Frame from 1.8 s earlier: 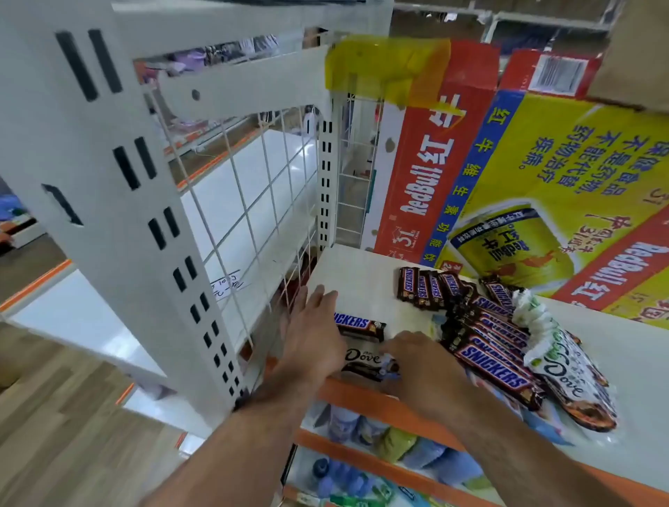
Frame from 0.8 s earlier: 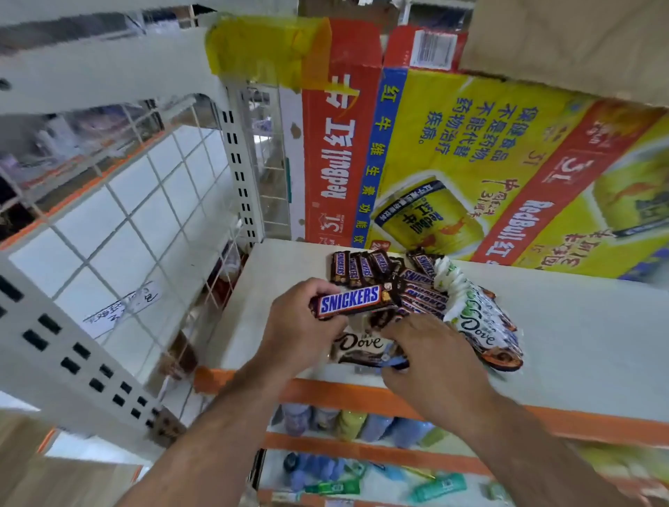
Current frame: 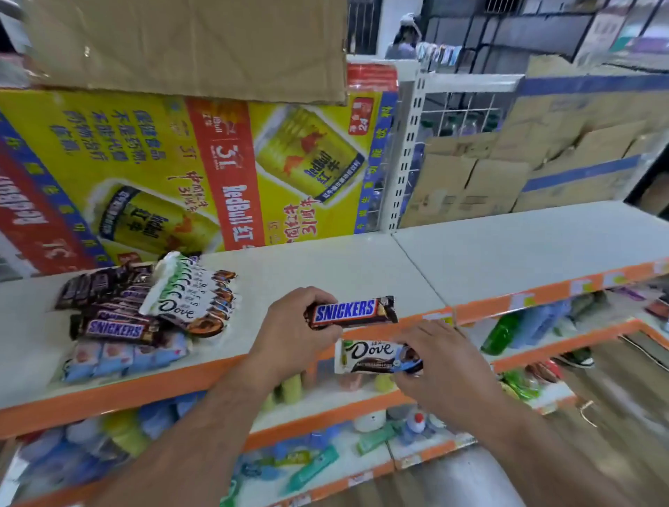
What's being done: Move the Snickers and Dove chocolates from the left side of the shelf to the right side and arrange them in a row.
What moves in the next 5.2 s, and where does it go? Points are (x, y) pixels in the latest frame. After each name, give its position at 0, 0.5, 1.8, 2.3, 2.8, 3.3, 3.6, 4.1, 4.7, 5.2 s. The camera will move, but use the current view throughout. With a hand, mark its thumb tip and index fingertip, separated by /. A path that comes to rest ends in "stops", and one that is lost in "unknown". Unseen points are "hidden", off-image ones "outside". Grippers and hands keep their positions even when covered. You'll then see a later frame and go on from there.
Snickers bar: (350, 313) (500, 274) (657, 220) (593, 210) (573, 212) stops
white and blue Dove bar: (376, 356) (515, 316) outside (648, 221) (639, 218) (620, 206) (612, 208) stops
left hand: (337, 332)/(338, 309) (489, 289)/(494, 270) (653, 230)/(652, 217) (592, 216)/(590, 208) (572, 213)/(569, 207) (616, 226)/(602, 222) (617, 225)/(603, 221) (618, 224)/(603, 221) (625, 232)/(599, 219) (585, 277)/(549, 256)
right hand: (402, 375)/(393, 348) (535, 335)/(527, 312) outside (666, 226)/(652, 220) (656, 220)/(640, 215) (635, 210)/(626, 206) (626, 210)/(625, 209) (618, 211)/(606, 209) (641, 236)/(626, 230) (605, 276)/(571, 253)

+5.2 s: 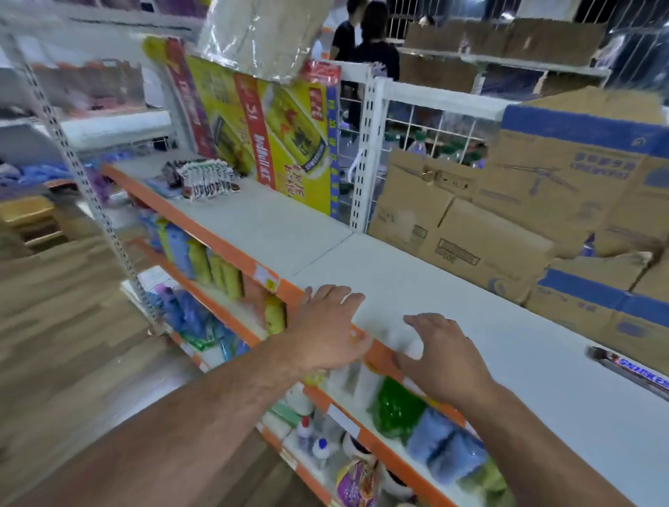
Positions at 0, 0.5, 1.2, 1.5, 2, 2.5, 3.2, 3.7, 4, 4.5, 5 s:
Snickers bar: hidden hidden (154, 157) (157, 162) (161, 169) (161, 156) (178, 174) (232, 221) (290, 257) (468, 323) (601, 361)
white and brown Dove bar: hidden hidden (174, 169) (169, 165) (172, 169) (176, 171) (177, 192) (224, 253) (276, 294) (439, 358) (577, 395)
left hand: (369, 332)/(364, 290) (234, 263)/(229, 239) (166, 190)/(169, 178) (159, 178)/(171, 173) (164, 176)/(169, 169) (168, 163)/(169, 159) (180, 188)/(192, 179) (229, 238)/(243, 222) (285, 273)/(301, 255) (449, 336)/(469, 320) (577, 369)/(594, 355)
right hand: (392, 352)/(402, 314) (246, 266)/(255, 243) (175, 191)/(185, 186) (173, 181)/(183, 179) (174, 186)/(187, 179) (189, 183)/(193, 179) (187, 210)/(200, 198) (237, 278)/(254, 259) (287, 326)/(307, 303) (445, 397)/(472, 374) (582, 434)/(606, 410)

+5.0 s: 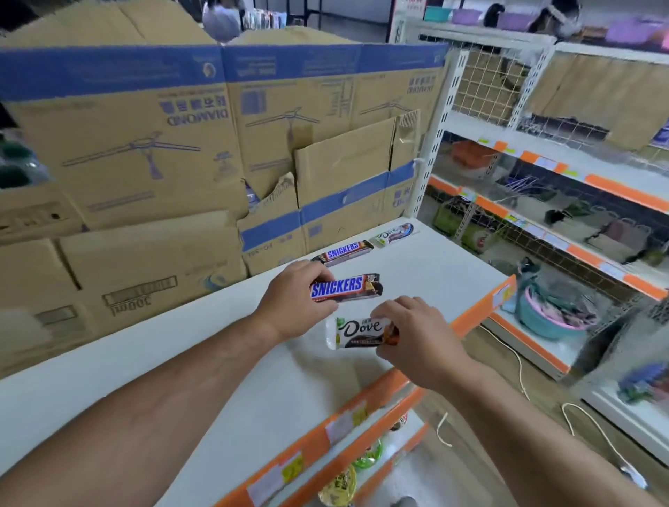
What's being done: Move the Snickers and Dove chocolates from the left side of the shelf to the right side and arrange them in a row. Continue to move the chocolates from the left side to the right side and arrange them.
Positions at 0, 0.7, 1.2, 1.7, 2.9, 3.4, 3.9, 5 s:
Snickers bar: (343, 286) (352, 250) (351, 253) (350, 254) stops
white and brown Dove bar: (362, 332) (403, 274) (396, 269) (399, 269) (391, 240) (395, 236) stops
left hand: (335, 303)/(333, 283) (347, 261)/(344, 247) (349, 263)/(342, 251) (350, 261)/(340, 250) (401, 280)/(395, 267) (405, 279)/(395, 267) (361, 333)/(318, 310) unknown
right hand: (378, 347)/(370, 314) (424, 274)/(406, 261) (417, 268)/(400, 258) (419, 269)/(405, 257) (409, 238)/(396, 229) (418, 254)/(404, 242) (390, 316)/(365, 296) unknown

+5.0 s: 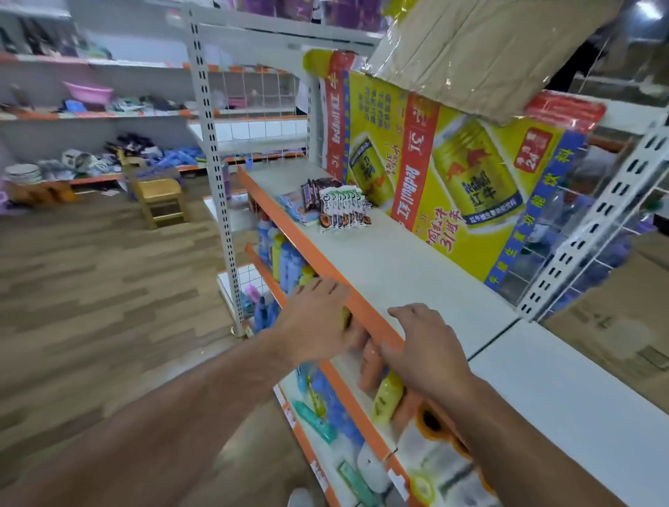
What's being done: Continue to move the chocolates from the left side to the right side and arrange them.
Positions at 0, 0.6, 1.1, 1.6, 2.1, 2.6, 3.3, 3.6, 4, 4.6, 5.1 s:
Snickers bar: hidden (306, 180) (303, 189) (303, 180) (318, 181) (346, 220) (527, 451) outside outside outside outside
white and brown Dove bar: hidden (324, 197) (322, 195) (322, 197) (322, 217) (342, 265) outside outside outside outside outside
left hand: (359, 322)/(354, 287) (311, 219)/(310, 204) (295, 195)/(312, 191) (307, 188)/(310, 183) (310, 199)/(325, 186) (336, 233)/(354, 224) (485, 448)/(528, 437) outside outside outside outside
right hand: (378, 341)/(385, 310) (324, 224)/(330, 216) (315, 211)/(329, 201) (319, 207)/(325, 204) (315, 223)/(332, 214) (330, 268)/(349, 258) outside outside outside outside unknown

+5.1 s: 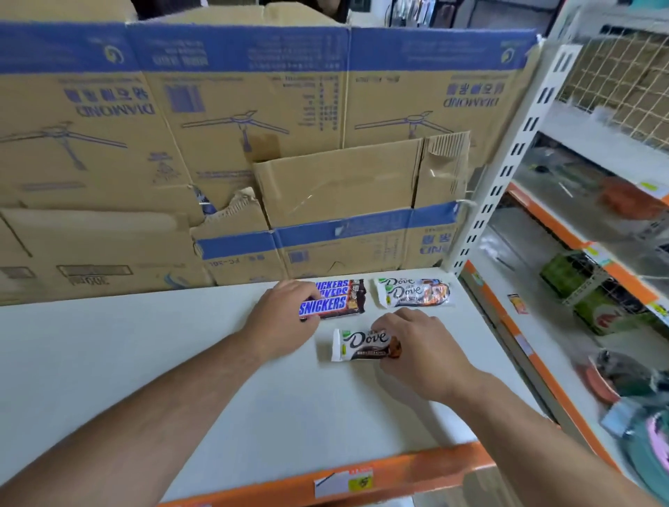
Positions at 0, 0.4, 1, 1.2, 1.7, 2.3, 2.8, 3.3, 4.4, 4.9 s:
white and brown Dove bar: (366, 345) (365, 347) (384, 344) (403, 326) (410, 301) (408, 297) (406, 304) stops
left hand: (314, 315)/(319, 300) (315, 310)/(321, 292) (316, 312)/(318, 289) (357, 349)/(360, 331) (366, 360)/(369, 338) (366, 360)/(369, 336) (328, 394)/(318, 350) outside outside outside
right hand: (390, 360)/(374, 330) (387, 361)/(375, 333) (400, 360)/(392, 332) (419, 343)/(410, 317) (425, 317)/(414, 292) (424, 311)/(411, 287) (367, 388)/(363, 368) outside outside outside

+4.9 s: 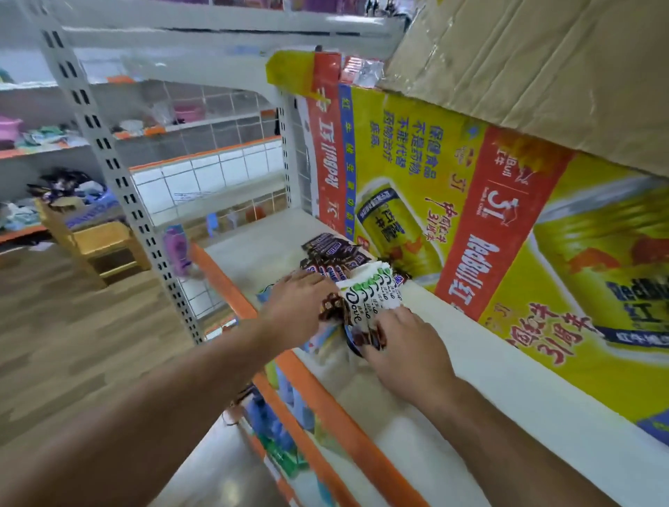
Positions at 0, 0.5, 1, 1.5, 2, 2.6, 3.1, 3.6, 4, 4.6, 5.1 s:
Snickers bar: (326, 301) (302, 278) (314, 265) (393, 368) hidden hidden hidden hidden hidden hidden hidden
white and blue Dove bar: (358, 314) (329, 303) (325, 318) (395, 454) hidden hidden hidden hidden hidden hidden hidden
left hand: (305, 315)/(334, 290) (302, 290)/(310, 281) (326, 290)/(345, 269) (392, 379)/(422, 362) outside unknown
right hand: (362, 341)/(376, 328) (336, 327)/(356, 324) (346, 346)/(366, 332) (416, 482)/(445, 450) unknown

